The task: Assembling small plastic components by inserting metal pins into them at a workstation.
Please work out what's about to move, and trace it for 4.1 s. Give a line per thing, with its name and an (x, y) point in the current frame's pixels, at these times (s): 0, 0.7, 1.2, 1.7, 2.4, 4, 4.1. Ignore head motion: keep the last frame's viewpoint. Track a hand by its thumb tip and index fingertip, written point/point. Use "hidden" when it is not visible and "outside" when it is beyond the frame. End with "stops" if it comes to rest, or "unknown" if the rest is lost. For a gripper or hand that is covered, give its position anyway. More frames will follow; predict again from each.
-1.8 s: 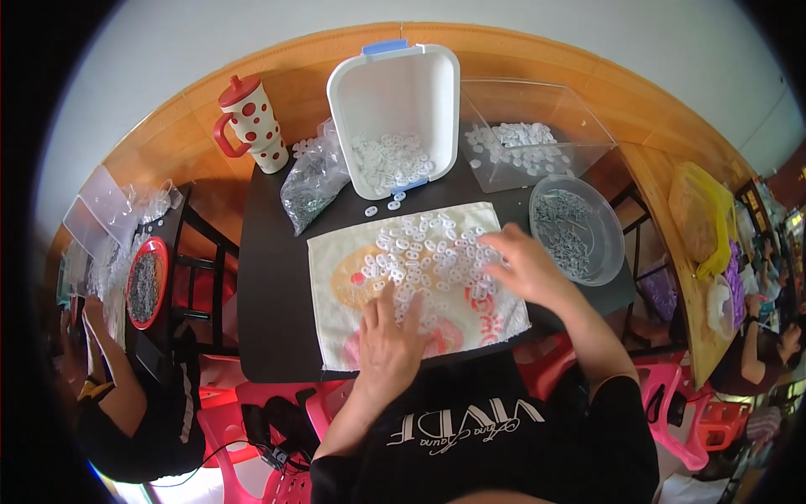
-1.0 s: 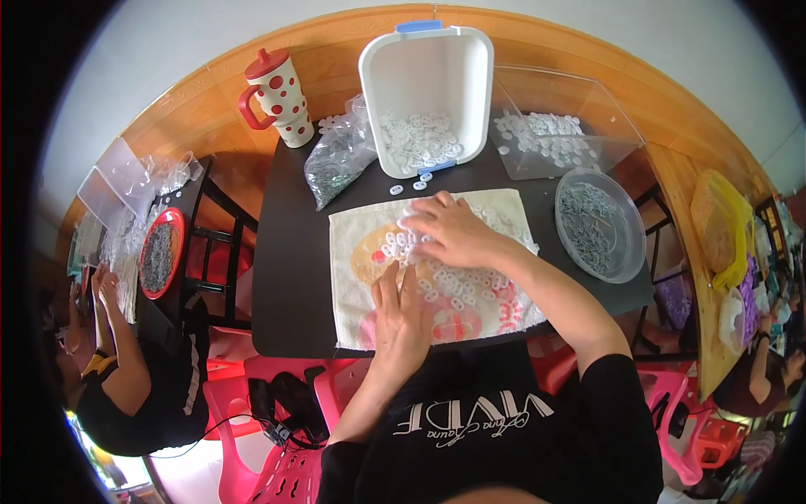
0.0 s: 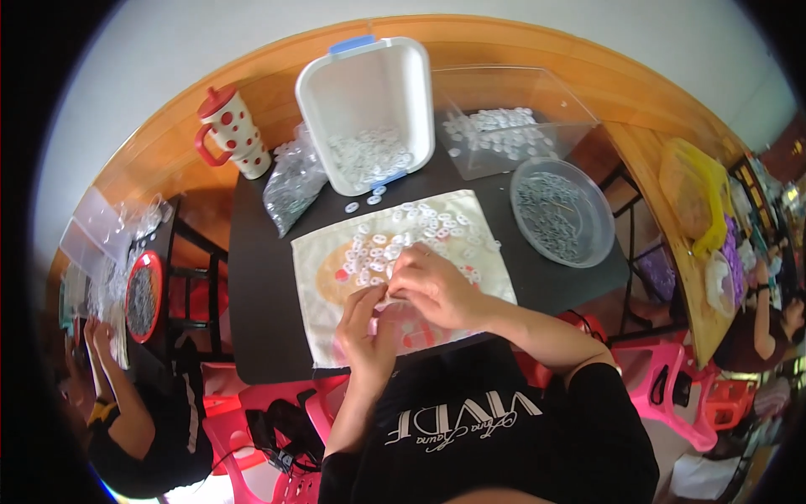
white oval plastic piece: (383, 301) (436, 317) (442, 315) (448, 313) (451, 313) (440, 301) (440, 301)
left hand: (391, 306)/(388, 288) (431, 319)/(434, 316) (439, 320)/(444, 318) (443, 318)/(448, 316) (445, 318)/(450, 315) (437, 308)/(440, 298) (437, 307)/(439, 298)
right hand: (402, 291)/(398, 290) (572, 216)/(569, 208) (562, 212)/(560, 205) (567, 215)/(564, 207) (571, 228)/(563, 218) (448, 298)/(449, 298) (447, 298)/(450, 299)

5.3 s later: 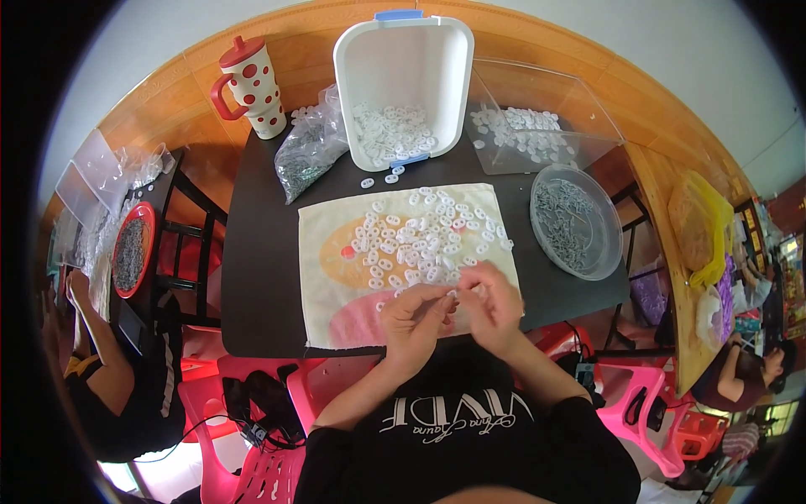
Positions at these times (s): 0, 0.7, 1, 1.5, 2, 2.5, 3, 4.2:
white oval plastic piece: (452, 295) (433, 290) (439, 293) (453, 296) (456, 295) (457, 298) hidden hidden
left hand: (445, 301)/(448, 291) (426, 299)/(427, 281) (432, 300)/(435, 283) (446, 304)/(450, 289) (449, 306)/(453, 289) (450, 307)/(453, 286) (452, 310)/(460, 285) (444, 315)/(460, 292)
right hand: (471, 283)/(470, 276) (464, 297)/(464, 290) (478, 301)/(469, 291) (474, 284)/(462, 275) (469, 292)/(465, 285) (468, 303)/(461, 289) (475, 304)/(461, 297) (476, 308)/(463, 305)

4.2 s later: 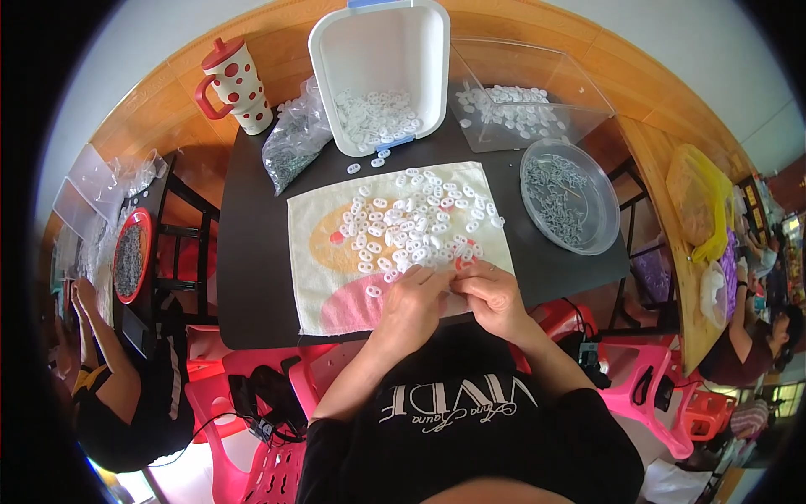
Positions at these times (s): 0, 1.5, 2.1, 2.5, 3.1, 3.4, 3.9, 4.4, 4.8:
left hand: (438, 296)/(452, 272) (442, 295)/(451, 278) (441, 298)/(451, 282) (434, 301)/(448, 287) (435, 307)/(441, 301) (432, 309)/(444, 293) (441, 307)/(452, 286) (438, 308)/(443, 286) (439, 306)/(443, 286)
right hand: (470, 288)/(456, 285) (473, 287)/(459, 286) (474, 291)/(459, 289) (468, 303)/(463, 299) (461, 317)/(464, 314) (465, 304)/(464, 303) (485, 152)/(481, 151) (448, 243)/(428, 236) (388, 211)/(380, 207)

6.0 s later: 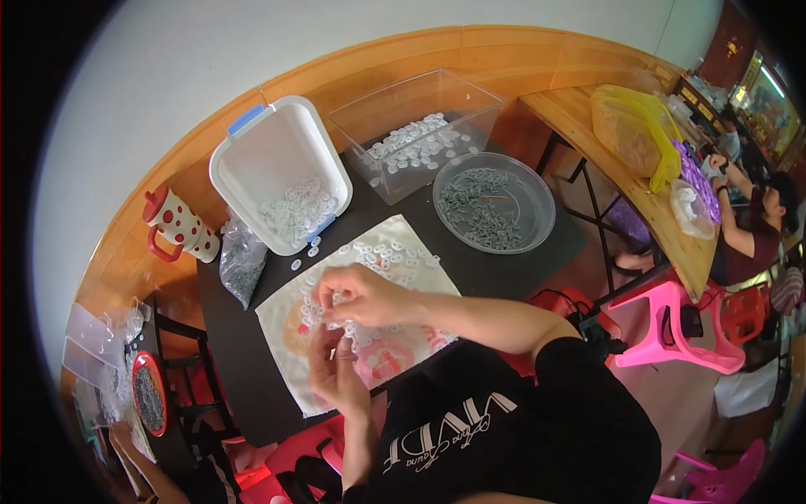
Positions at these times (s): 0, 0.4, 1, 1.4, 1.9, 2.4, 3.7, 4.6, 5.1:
white oval plastic piece: (335, 325) (375, 325) (406, 330) (408, 329) (402, 333) (400, 335) (406, 334) (418, 307) hidden
thin wooden toothpick: (495, 197) (495, 197) (492, 197) (490, 197) (488, 197) (488, 196) (494, 196) (479, 205) (479, 205)
left hand: (343, 341)/(338, 329) (367, 332)/(367, 321) (399, 333)/(400, 326) (402, 333)/(404, 327) (396, 336)/(399, 332) (393, 339)/(396, 334) (398, 338)/(401, 333) (415, 319)/(414, 310) (408, 324)/(408, 318)
right hand: (329, 322)/(332, 313) (394, 319)/(392, 313) (499, 208)/(494, 208) (503, 204)/(495, 200) (508, 201)/(501, 197) (512, 201)/(504, 197) (504, 197)/(508, 201) (430, 303)/(416, 300) (426, 313)/(411, 310)

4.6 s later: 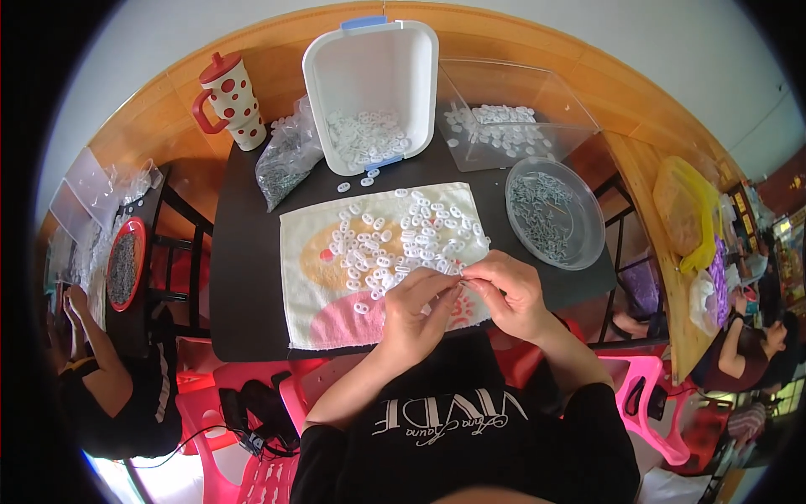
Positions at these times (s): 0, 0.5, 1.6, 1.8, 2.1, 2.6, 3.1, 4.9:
white oval plastic piece: (460, 280) hidden (440, 290) stops
left hand: (452, 291)/(456, 282) (440, 292)/(443, 287) (433, 291)/(439, 287) (436, 293)/(440, 286) (433, 296)/(439, 279) (434, 299)/(443, 281) (434, 301)/(441, 285) (433, 302)/(438, 285)
right hand: (476, 281)/(467, 272) (462, 289)/(453, 280) (449, 284)/(449, 281) (455, 284)/(456, 282) (453, 284)/(453, 287) (453, 286)/(454, 287) (447, 289)/(448, 291) (451, 287)/(443, 279)

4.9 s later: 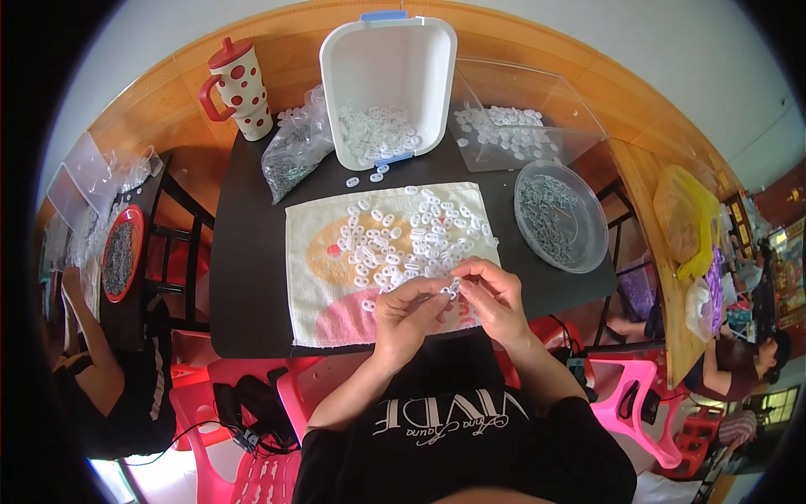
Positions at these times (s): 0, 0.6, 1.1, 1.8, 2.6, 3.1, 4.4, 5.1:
white oval plastic piece: (446, 291) (449, 294) (447, 295) (447, 302) hidden hidden (548, 116) hidden
white oval plastic piece: (455, 285) (456, 291) (452, 294) (450, 302) hidden hidden (548, 116) hidden
left hand: (442, 301)/(447, 284) (442, 303)/(447, 284) (443, 305)/(443, 284) (442, 310)/(444, 286) (428, 311)/(437, 299) (415, 318)/(429, 308) (403, 310)/(402, 286) (325, 311)/(317, 286)
right hand: (461, 286)/(453, 277) (462, 288)/(453, 279) (456, 293)/(455, 290) (456, 299)/(448, 292) (456, 311)/(444, 303) (447, 328)/(442, 318) (558, 128)/(556, 135) (494, 263)/(491, 256)

